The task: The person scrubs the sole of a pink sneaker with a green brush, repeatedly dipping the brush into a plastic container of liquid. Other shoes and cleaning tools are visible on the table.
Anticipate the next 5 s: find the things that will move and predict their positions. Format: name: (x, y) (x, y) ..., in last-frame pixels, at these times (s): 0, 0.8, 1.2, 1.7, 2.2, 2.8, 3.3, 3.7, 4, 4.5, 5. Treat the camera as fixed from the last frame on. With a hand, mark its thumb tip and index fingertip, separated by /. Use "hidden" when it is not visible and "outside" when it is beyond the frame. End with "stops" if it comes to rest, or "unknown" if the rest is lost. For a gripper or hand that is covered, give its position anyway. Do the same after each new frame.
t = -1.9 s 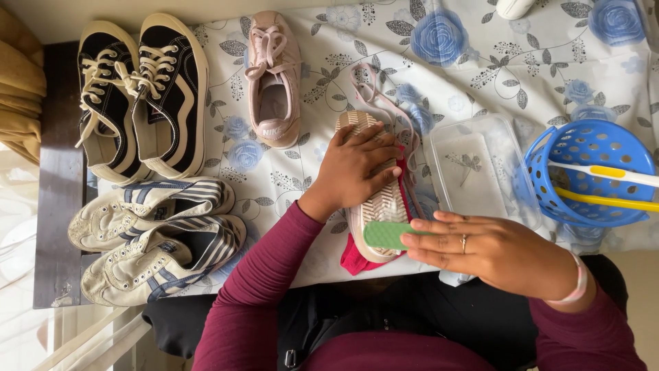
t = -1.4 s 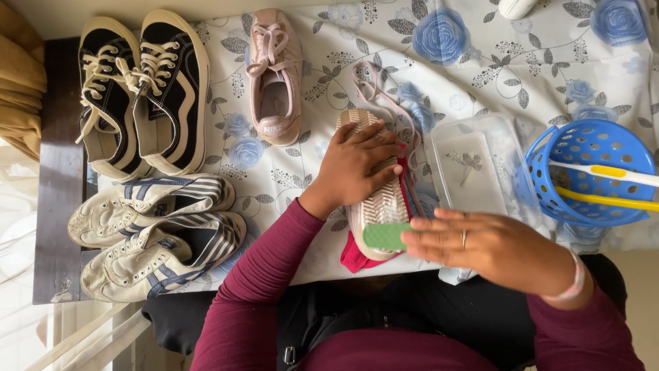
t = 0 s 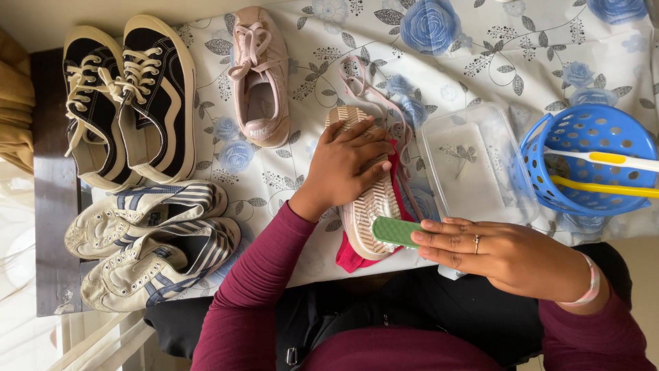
green scrub brush: (402, 233) (460, 164) (466, 159) (462, 159) (461, 157) (466, 152) (470, 149) (469, 145) (464, 153) (468, 148) (475, 145)
left hand: (389, 165)/(394, 151) (402, 167)/(426, 151) (394, 165)/(430, 151) (394, 166)/(428, 152) (396, 166)/(428, 153) (395, 166)/(428, 151) (394, 168)/(428, 152) (395, 168)/(428, 151) (395, 167)/(429, 151) (395, 168)/(428, 152) (398, 166)/(426, 145)
right hand: (465, 249)/(417, 253) (514, 186)/(488, 165) (512, 195)/(480, 171) (487, 194)/(476, 176) (484, 195)/(470, 174) (488, 190)/(474, 168) (491, 190)/(472, 164) (491, 190)/(470, 161) (498, 186)/(474, 159) (497, 200)/(473, 162) (499, 203)/(475, 161)

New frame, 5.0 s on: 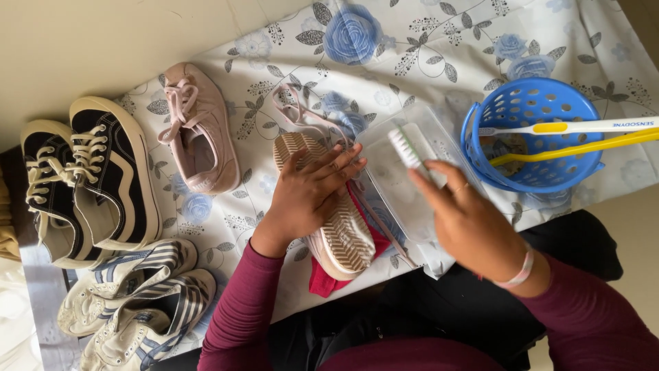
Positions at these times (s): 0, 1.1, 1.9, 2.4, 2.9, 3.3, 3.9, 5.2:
green scrub brush: (409, 153) (395, 180) (391, 164) (355, 236) (350, 213) (350, 235) (357, 240) (344, 220)
left hand: (342, 187)/(365, 161) (341, 187)/(363, 160) (343, 188)/(363, 161) (325, 191)/(337, 166) (327, 190)/(334, 167) (328, 191)/(334, 165) (328, 188)/(333, 166) (321, 182)/(331, 165)
right hand: (448, 204)/(409, 170) (439, 221)/(394, 197) (435, 203)/(401, 180) (420, 229)/(383, 242) (397, 207)/(365, 203) (395, 241)/(367, 240) (406, 231)/(368, 236) (388, 194)/(352, 213)

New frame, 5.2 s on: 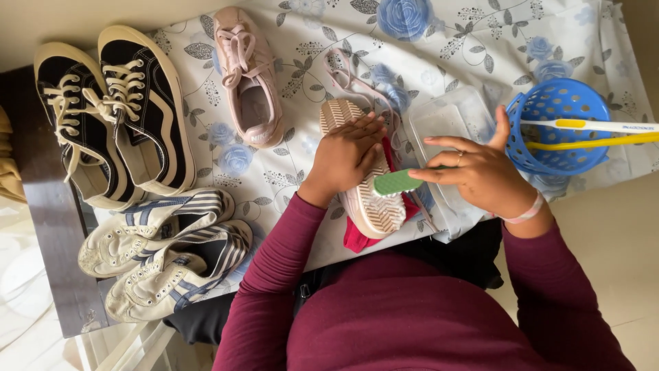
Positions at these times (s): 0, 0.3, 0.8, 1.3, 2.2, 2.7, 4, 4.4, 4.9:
green scrub brush: (402, 181) (392, 185) (404, 184) (407, 184) (399, 179) (382, 182) (403, 167) (397, 181) (400, 214)
right hand: (447, 162)/(411, 175) (434, 169)/(402, 181) (458, 162)/(415, 182) (462, 163)/(417, 181) (451, 165)/(410, 176) (429, 166)/(389, 179) (457, 155)/(411, 163) (447, 192)/(409, 189) (447, 220)/(410, 217)

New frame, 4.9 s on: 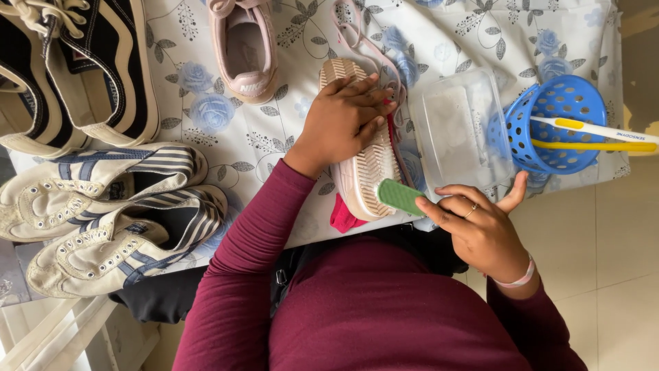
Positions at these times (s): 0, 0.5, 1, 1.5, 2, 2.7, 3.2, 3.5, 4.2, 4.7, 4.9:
green scrub brush: (405, 198) (401, 165) (407, 151) (394, 179) (395, 202) (397, 199) (382, 195) (389, 195) (399, 209) (394, 205) (412, 203)
right hand: (454, 209)/(417, 202) (447, 181)/(410, 173) (454, 168)/(413, 157) (442, 192)/(407, 186) (441, 208)/(406, 204) (438, 202)/(406, 201) (421, 187)/(392, 194) (427, 188)/(398, 194) (436, 202)/(407, 208) (430, 194)/(402, 201) (449, 193)/(420, 199)

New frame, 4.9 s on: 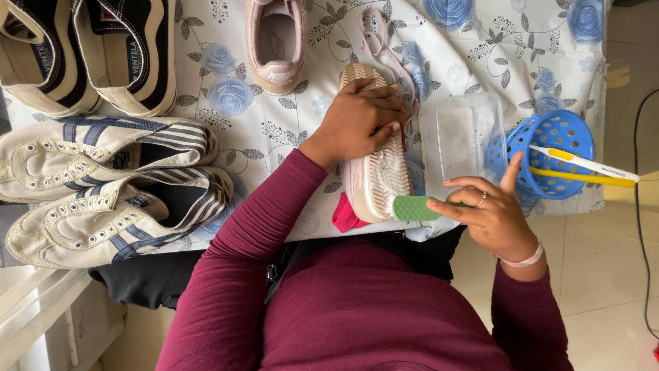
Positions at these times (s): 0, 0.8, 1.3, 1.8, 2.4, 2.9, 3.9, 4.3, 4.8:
green scrub brush: (420, 208) (390, 203) (388, 199) (414, 151) (408, 176) (407, 163) (394, 164) (393, 159) (393, 156)
right hand: (457, 202)/(428, 205) (427, 195)/(399, 198) (428, 198)/(397, 198) (462, 167)/(429, 155) (456, 182)/(420, 176) (467, 166)/(422, 162) (447, 161)/(407, 162) (442, 153)/(403, 156) (446, 153)/(407, 153)

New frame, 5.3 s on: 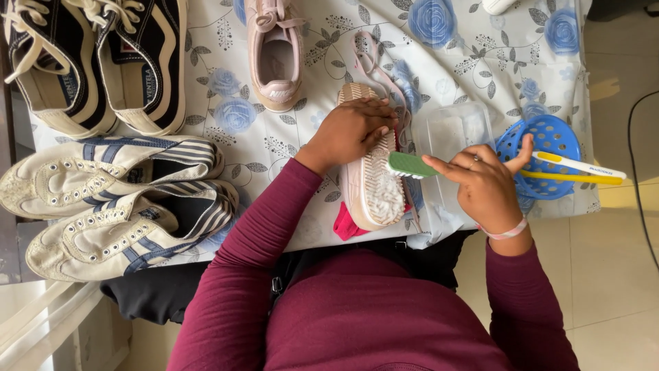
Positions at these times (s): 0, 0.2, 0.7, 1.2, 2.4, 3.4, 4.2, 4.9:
green scrub brush: (415, 165) (403, 163) (417, 185) (403, 189) (394, 184) (388, 182) (418, 180) (405, 176)
right hand: (466, 166)/(429, 164) (452, 166)/(413, 159) (466, 189)/(427, 179) (448, 196)/(415, 188) (439, 185)/(405, 182) (437, 174)/(396, 176) (469, 171)/(426, 172) (454, 167)/(414, 169)

